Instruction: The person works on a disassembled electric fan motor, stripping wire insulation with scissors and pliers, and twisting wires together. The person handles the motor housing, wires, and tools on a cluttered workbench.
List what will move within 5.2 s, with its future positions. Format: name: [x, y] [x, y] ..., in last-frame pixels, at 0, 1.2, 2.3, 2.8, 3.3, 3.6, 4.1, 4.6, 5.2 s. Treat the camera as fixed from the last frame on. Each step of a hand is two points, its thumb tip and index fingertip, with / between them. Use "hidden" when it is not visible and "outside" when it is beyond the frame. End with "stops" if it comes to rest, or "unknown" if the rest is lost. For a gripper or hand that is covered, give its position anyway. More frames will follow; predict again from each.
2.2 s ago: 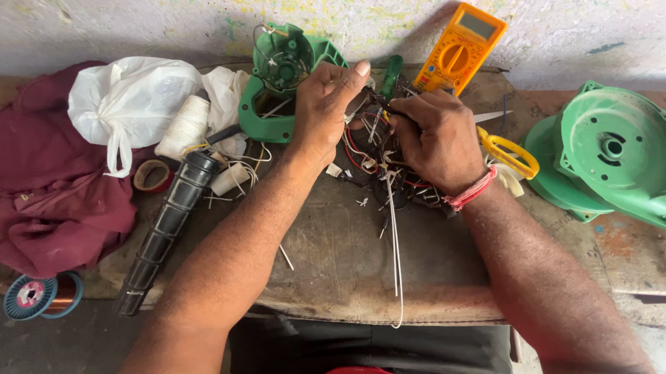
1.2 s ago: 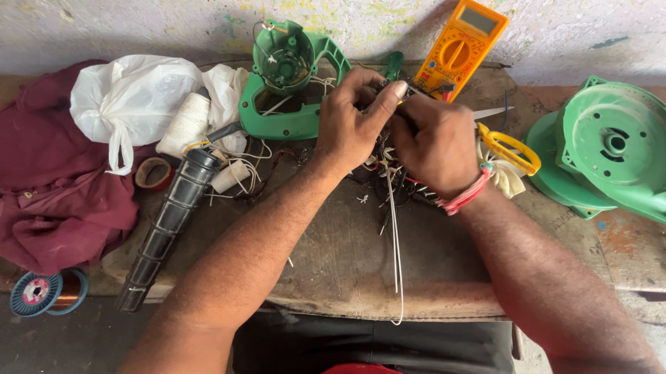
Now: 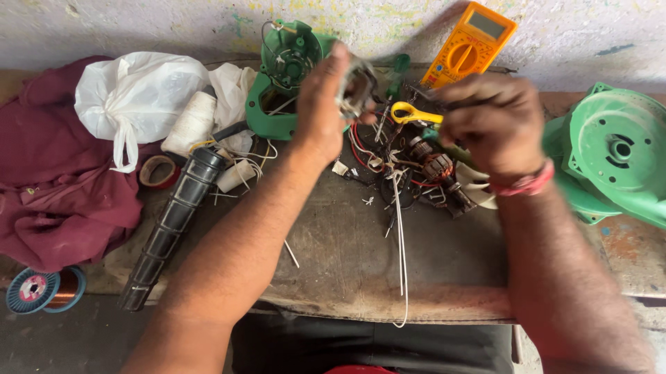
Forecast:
ring-shaped metal motor stator: [356, 89] [355, 84] [398, 102] [394, 115] [389, 123] [385, 127] [400, 98] [414, 98] [416, 119]
dark burnt winding wire bundle: [450, 104] [334, 210] stops
left hand: [338, 55]/[363, 66] [316, 45]/[371, 47] [397, 133]/[403, 92] [387, 154]/[387, 112] [386, 153]/[392, 118] [383, 157]/[400, 112] [392, 127]/[389, 112] [392, 109]/[389, 76] [397, 111]/[384, 105]
right hand: [456, 109]/[440, 103] [408, 106]/[421, 80] [393, 125]/[418, 55] [388, 139]/[403, 74] [391, 140]/[395, 81] [389, 145]/[387, 87] [393, 134]/[422, 53] [409, 137]/[408, 75] [432, 92]/[404, 80]

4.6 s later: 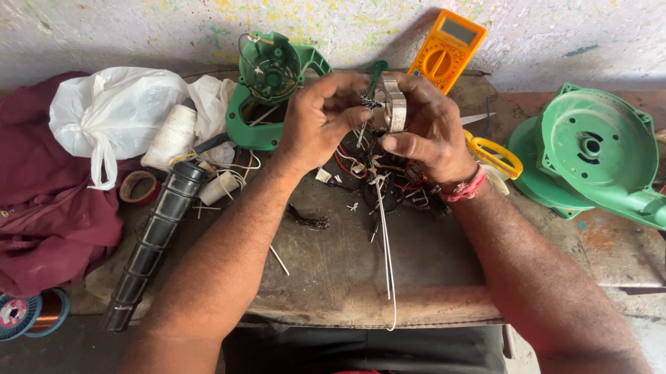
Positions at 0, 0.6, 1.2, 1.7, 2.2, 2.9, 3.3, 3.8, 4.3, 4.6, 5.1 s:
ring-shaped metal motor stator: [390, 106] [394, 125] [399, 118] [397, 122] [397, 118] [381, 118] [389, 109] [363, 115] [361, 119] [362, 119] [351, 106]
dark burnt winding wire bundle: [369, 103] [375, 110] hidden hidden hidden hidden hidden [378, 111] [379, 114] [374, 116] [367, 123]
left hand: [370, 116]/[366, 85] [375, 119]/[361, 113] [373, 114]/[367, 112] [380, 113]/[373, 109] [385, 118]/[382, 115] [371, 114]/[371, 73] [360, 102]/[364, 103] [365, 98]/[370, 108] [371, 100]/[358, 123] [357, 89]/[354, 121] [353, 90]/[349, 108]
right hand: [386, 144]/[383, 83] [407, 100]/[380, 88] [435, 78]/[379, 89] [425, 84]/[375, 95] [425, 88]/[381, 87] [400, 111]/[370, 93] [355, 152]/[399, 66] [378, 125]/[385, 105] [383, 124]/[395, 118] [383, 123]/[396, 121] [390, 108]/[403, 74]

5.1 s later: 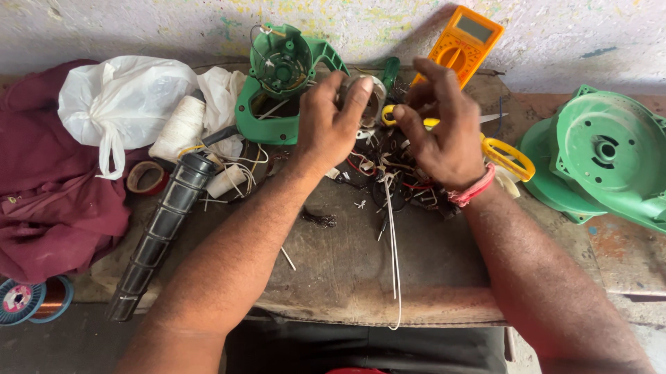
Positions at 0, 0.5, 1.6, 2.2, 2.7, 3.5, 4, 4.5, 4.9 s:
ring-shaped metal motor stator: [362, 100] [358, 97] [370, 85] [359, 80] [335, 70] [354, 166] stops
dark burnt winding wire bundle: [378, 117] [371, 124] [370, 120] [367, 119] [396, 102] [383, 82] [377, 90] [385, 98] [404, 92]
left hand: [364, 83]/[359, 101] [366, 78]/[350, 90] [361, 75]/[348, 76] [349, 71]/[339, 77] [326, 52]/[315, 67] [371, 125]/[353, 117] [385, 122]/[380, 112] [360, 90]/[365, 97] [352, 83]/[341, 63]
right hand: [402, 102]/[417, 68] [377, 136]/[382, 122] [378, 133]/[376, 123] [380, 129]/[379, 126] [407, 108]/[402, 107] [408, 111]/[407, 107] [400, 118]/[403, 114] [409, 116]/[413, 108] [424, 93]/[426, 97]

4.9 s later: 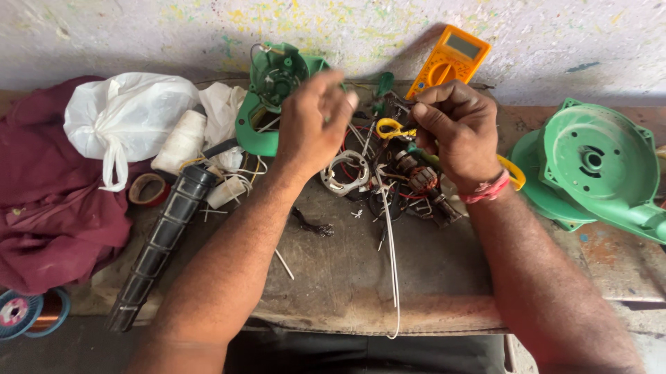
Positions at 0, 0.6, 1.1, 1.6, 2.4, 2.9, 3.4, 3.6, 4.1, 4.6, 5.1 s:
ring-shaped metal motor stator: [344, 172] [344, 172] [344, 172] [344, 172] [344, 172] [344, 172] [344, 172] [344, 172] [344, 172] [355, 175] [379, 77]
dark burnt winding wire bundle: [401, 106] [394, 115] [391, 117] [390, 144] [404, 110] [402, 102] [397, 111] [395, 111] hidden hidden hidden
left hand: [350, 98]/[340, 79] [378, 118]/[374, 111] [381, 124]/[378, 120] [374, 149]/[377, 164] [396, 127]/[390, 120] [378, 119]/[377, 133] [275, 202]/[274, 193] [268, 223]/[262, 212] [327, 207]/[309, 171] [347, 194]/[327, 152] [376, 114]/[366, 46]
right hand: [420, 107]/[422, 111] [427, 98]/[403, 112] [406, 125]/[402, 107] [415, 142]/[409, 146] [427, 98]/[421, 113] [431, 110]/[419, 101] [408, 118]/[403, 104] [405, 120]/[400, 107] [400, 124]/[398, 111] [445, 112]/[441, 104] [464, 149]/[463, 132]

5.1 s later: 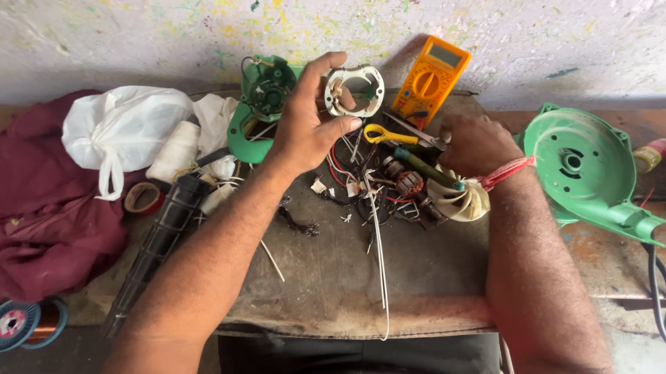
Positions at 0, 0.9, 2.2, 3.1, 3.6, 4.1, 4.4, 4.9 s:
ring-shaped metal motor stator: [354, 91] [361, 126] [362, 128] [355, 125] [375, 135] [380, 143] [392, 146] [311, 211]
left hand: [357, 125]/[345, 62] [369, 152]/[357, 97] [374, 150]/[353, 108] [368, 142]/[350, 104] [368, 139]/[359, 102] [333, 118]/[331, 117] [325, 160]/[328, 133] [317, 166]/[315, 148]
right hand: [446, 156]/[444, 140] [380, 145]/[383, 103] [388, 136]/[383, 119] [384, 145]/[378, 103] [384, 174]/[376, 100] [380, 173]/[374, 107] [376, 161]/[400, 94] [384, 209]/[384, 196]

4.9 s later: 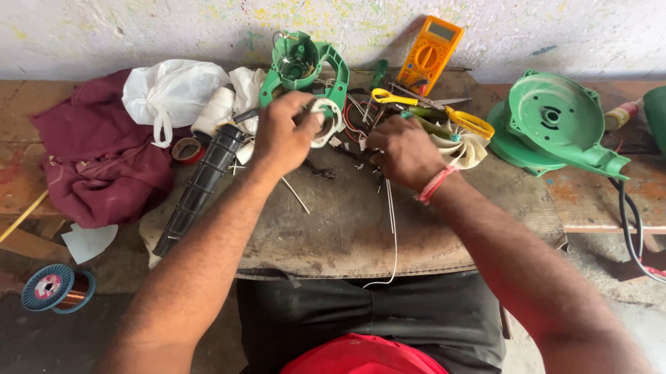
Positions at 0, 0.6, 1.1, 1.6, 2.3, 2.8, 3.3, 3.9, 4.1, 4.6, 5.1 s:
ring-shaped metal motor stator: [323, 122] [336, 129] [343, 137] [342, 144] [337, 146] [330, 137] [328, 137] [329, 141] [331, 145] [329, 141] [331, 136]
yellow-handled scissors: [435, 105] [435, 105] [435, 105] [406, 105] [421, 127] [363, 180] [377, 172] [405, 172] [399, 167] [396, 157] [384, 145]
left hand: [320, 116]/[318, 103] [336, 126]/[330, 104] [342, 130]/[342, 115] [342, 139]/[344, 124] [341, 139]/[338, 126] [332, 131]/[328, 119] [331, 131]/[327, 120] [333, 127]/[331, 123] [329, 130]/[331, 117] [330, 126]/[327, 121] [332, 124]/[331, 122]
right hand: [372, 157]/[372, 145] [366, 131]/[362, 116] [382, 171]/[381, 162] [428, 114]/[423, 100] [402, 127]/[396, 126] [371, 185]/[360, 168] [382, 158]/[377, 149] [393, 162]/[373, 165] [385, 162]/[372, 160] [375, 153]/[367, 148] [365, 144]/[359, 143]

